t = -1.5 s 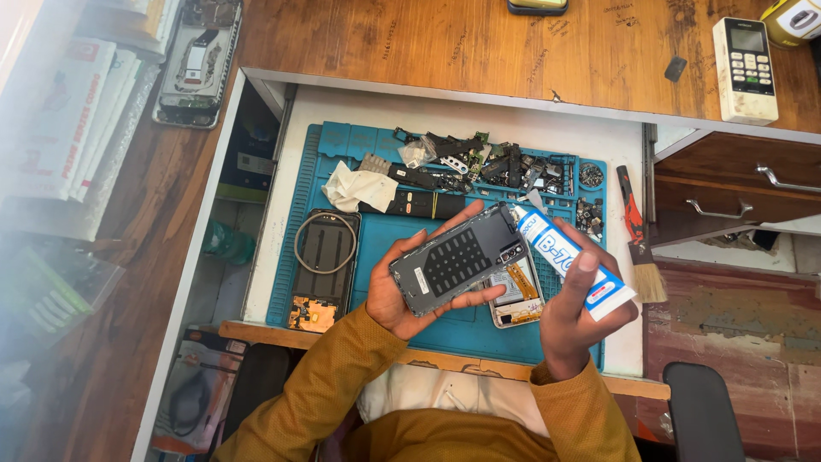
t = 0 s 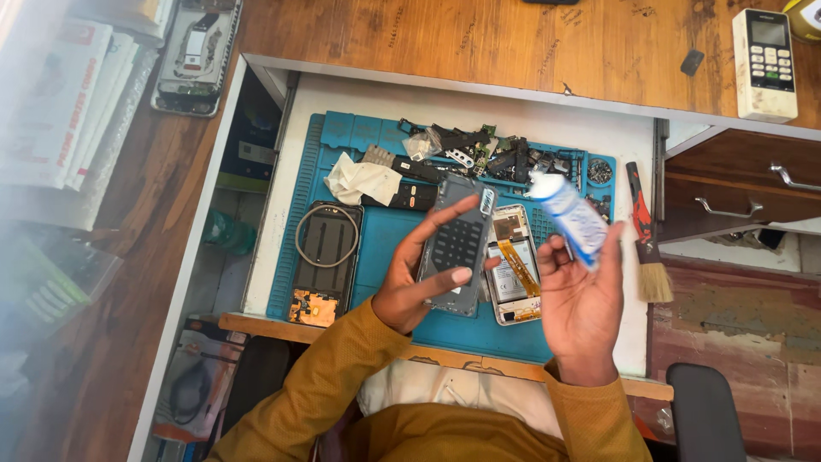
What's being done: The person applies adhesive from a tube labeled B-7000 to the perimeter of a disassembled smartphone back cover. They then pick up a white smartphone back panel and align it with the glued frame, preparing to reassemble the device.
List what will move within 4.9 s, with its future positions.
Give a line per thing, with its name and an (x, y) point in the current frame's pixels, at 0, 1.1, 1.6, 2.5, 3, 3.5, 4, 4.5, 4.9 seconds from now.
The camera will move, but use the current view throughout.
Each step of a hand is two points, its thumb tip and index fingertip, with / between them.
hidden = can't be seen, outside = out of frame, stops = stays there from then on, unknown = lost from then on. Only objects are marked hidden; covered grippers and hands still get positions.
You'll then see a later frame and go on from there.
white phone back cover with dark inner side: (455, 246) (325, 194) (379, 201) (396, 200) (398, 201) (402, 199) (336, 196) (410, 239) (475, 256)
blue and white B-7000 glue tube: (572, 222) (386, 240) (426, 260) (429, 261) (429, 262) (431, 260) (433, 263) (381, 266) (381, 266)
small white glue tube cap: hidden hidden (452, 222) (450, 229) (443, 232) (448, 233) (435, 194) (397, 217) (369, 235)
left hand: (465, 275)/(472, 203) (397, 242)/(388, 220) (438, 269)/(416, 249) (438, 270)/(421, 247) (438, 271)/(426, 245) (439, 272)/(428, 243) (410, 275)/(385, 216) (366, 258)/(334, 180) (423, 275)/(404, 198)
right hand: (623, 231)/(583, 208) (427, 273)/(422, 258) (462, 227)/(449, 209) (456, 233)/(448, 209) (448, 237)/(444, 208) (441, 248)/(444, 217) (427, 254)/(433, 239) (478, 232)/(434, 231) (532, 258)/(479, 242)

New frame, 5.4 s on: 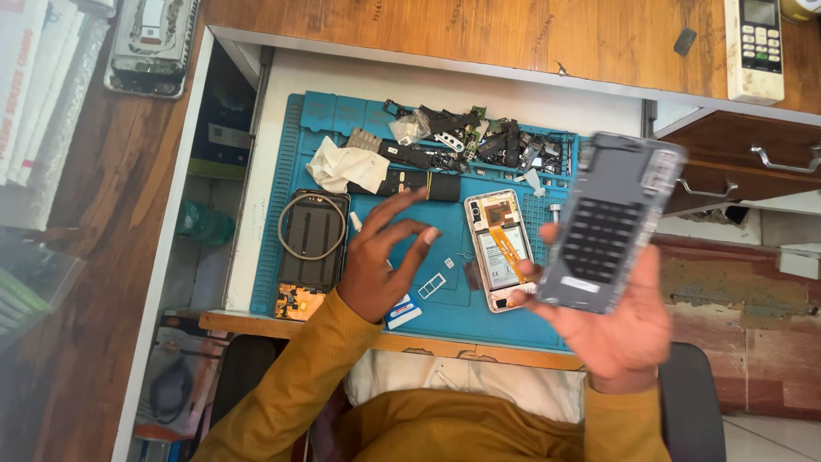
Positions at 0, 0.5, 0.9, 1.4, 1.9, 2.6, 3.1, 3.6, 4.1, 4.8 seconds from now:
white phone back cover with dark inner side: (608, 223) (526, 249) (508, 246) (501, 247) (500, 247) (498, 248) (496, 248) (499, 250) (499, 250) (493, 255)
left hand: (432, 237)/(432, 231) (445, 258)/(439, 250) (447, 264)/(442, 255) (447, 266)/(444, 257) (450, 267)/(448, 254) (457, 277)/(473, 240) (455, 277)/(470, 242) (475, 286)/(470, 245) (449, 257)/(453, 240) (452, 265)/(454, 245)
right hand: (653, 248)/(578, 211) (505, 272)/(552, 238) (484, 268)/(533, 239) (475, 267)/(520, 239) (474, 267)/(528, 237) (476, 267)/(519, 237) (473, 269)/(523, 237) (504, 244)/(522, 233) (476, 280)/(525, 227) (470, 280)/(517, 236)

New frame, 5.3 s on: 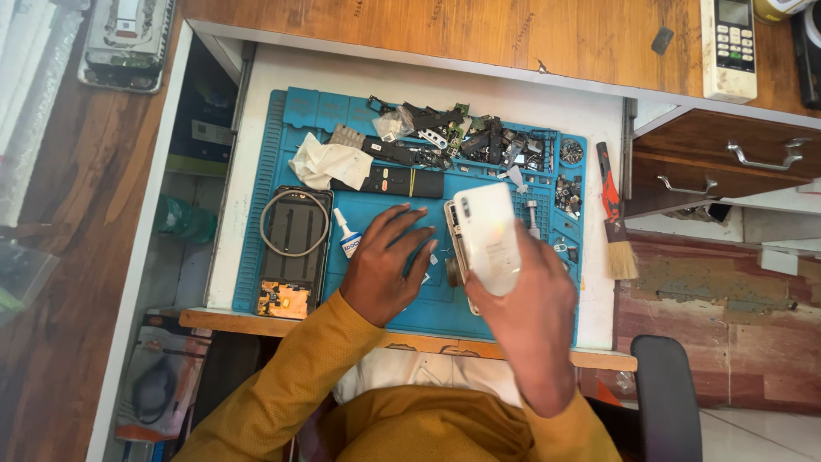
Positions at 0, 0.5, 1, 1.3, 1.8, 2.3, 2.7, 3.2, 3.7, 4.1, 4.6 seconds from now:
white phone back cover with dark inner side: (490, 241) (495, 280) (484, 297) (481, 302) (473, 319) (482, 313) (460, 315) (463, 312) (484, 322) (516, 387) (529, 343)
left hand: (430, 247)/(431, 228) (455, 300)/(445, 255) (472, 299)/(469, 247) (446, 292)/(466, 255) (439, 310)/(444, 270) (466, 307)/(458, 286) (458, 302)/(450, 281) (460, 301)/(448, 279) (467, 324)/(439, 303) (371, 377)/(348, 359) (566, 374)/(553, 339)
right hand: (470, 275)/(513, 220) (562, 299)/(490, 260) (544, 328)/(482, 272) (533, 341)/(477, 285) (525, 351)/(471, 315) (542, 347)/(477, 290) (520, 354)/(488, 302) (525, 342)/(478, 307) (555, 348)/(495, 298) (553, 339)/(491, 287) (556, 349)/(490, 293)

